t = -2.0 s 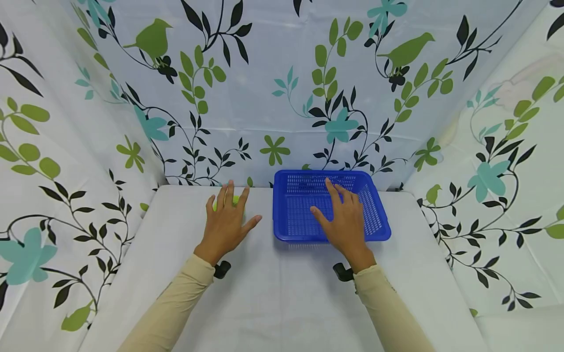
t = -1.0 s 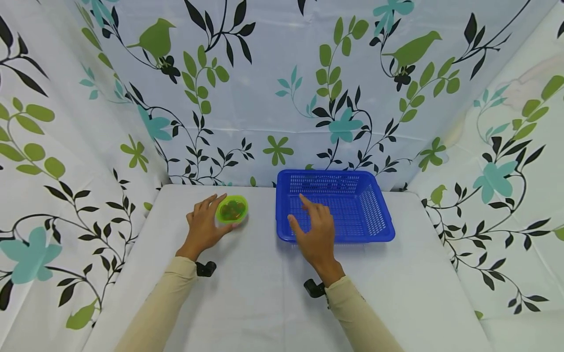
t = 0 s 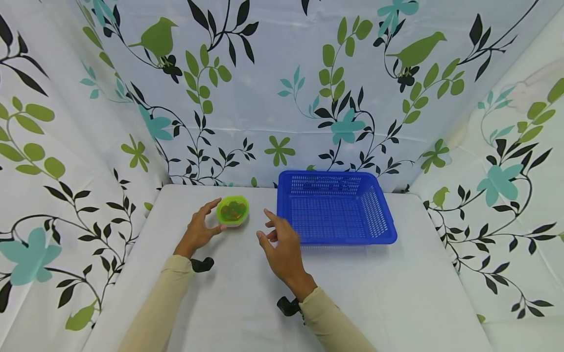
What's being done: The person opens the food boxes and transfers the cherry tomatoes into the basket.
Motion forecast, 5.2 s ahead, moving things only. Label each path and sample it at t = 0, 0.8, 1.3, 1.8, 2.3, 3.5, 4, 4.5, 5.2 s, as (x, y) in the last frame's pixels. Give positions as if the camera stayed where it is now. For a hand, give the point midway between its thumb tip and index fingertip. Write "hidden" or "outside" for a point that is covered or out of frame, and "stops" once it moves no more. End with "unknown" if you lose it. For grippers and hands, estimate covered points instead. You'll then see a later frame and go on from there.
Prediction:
translucent green plastic lid: (233, 210) (233, 210) (233, 210) (233, 210) (232, 209) (234, 209) (237, 212) (240, 218) (246, 231)
right hand: (256, 221) (239, 222) (239, 219) (236, 219) (234, 219) (237, 219) (240, 223) (243, 229) (251, 242)

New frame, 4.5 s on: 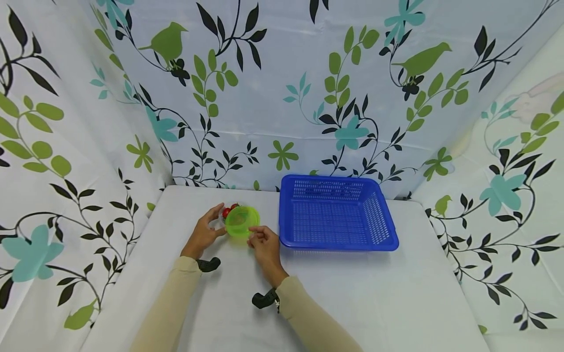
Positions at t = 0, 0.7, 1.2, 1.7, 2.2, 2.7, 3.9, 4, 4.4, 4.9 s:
translucent green plastic lid: (242, 221) (249, 234) (251, 244) (253, 250) (252, 255) stops
right hand: (245, 232) (252, 245) (256, 255) (257, 261) (256, 264) (256, 264) (247, 248) (245, 245) (242, 233) (242, 222)

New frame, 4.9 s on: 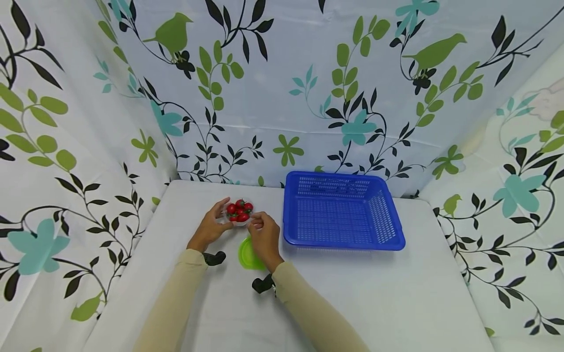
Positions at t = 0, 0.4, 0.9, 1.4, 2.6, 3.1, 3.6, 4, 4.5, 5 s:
red cherry tomato: hidden hidden hidden hidden (244, 208) (245, 207) (244, 206) (246, 204) (253, 200) (265, 199)
right hand: (246, 219) (242, 214) (245, 210) (243, 211) (241, 209) (240, 203) (240, 199) (244, 196) (251, 193) (262, 191)

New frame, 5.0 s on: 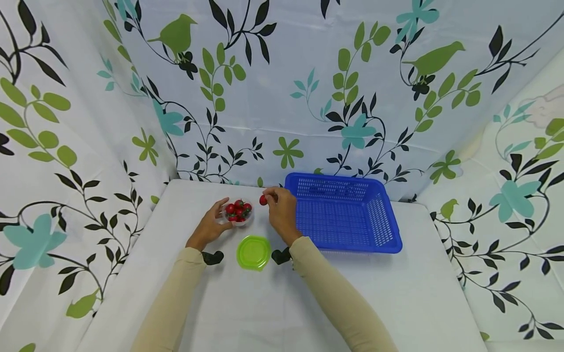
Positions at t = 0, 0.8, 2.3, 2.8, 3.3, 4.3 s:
red cherry tomato: (264, 200) (279, 198) (291, 200) (298, 204) (299, 208) (300, 213)
right hand: (261, 193) (277, 193) (292, 195) (296, 198) (297, 202) (298, 209)

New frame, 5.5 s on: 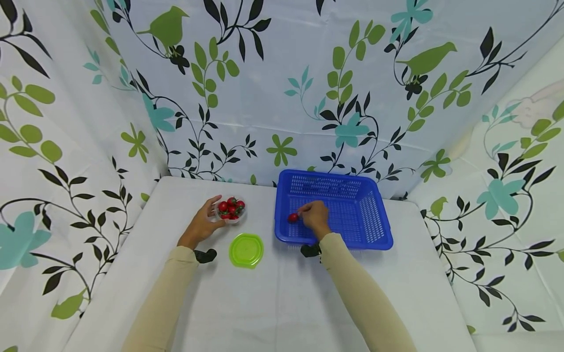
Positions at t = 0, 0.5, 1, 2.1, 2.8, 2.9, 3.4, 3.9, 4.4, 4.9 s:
right hand: (295, 213) (290, 201) (273, 196) (244, 198) (240, 202) stops

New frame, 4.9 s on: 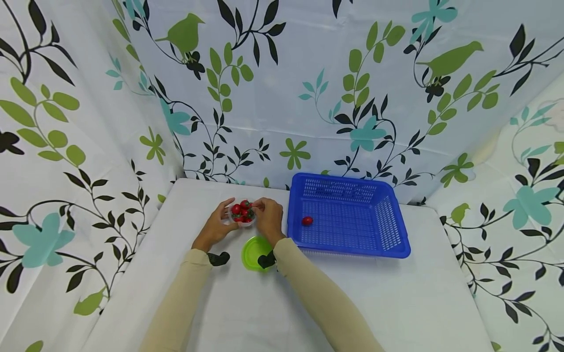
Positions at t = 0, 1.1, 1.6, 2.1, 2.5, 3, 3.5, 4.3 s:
red cherry tomato: (253, 205) (263, 193) (273, 190) (285, 188) (293, 188) (301, 190) (307, 193) (313, 199)
right hand: (249, 205) (261, 191) (271, 188) (283, 186) (292, 187) (298, 190) (305, 191) (312, 197)

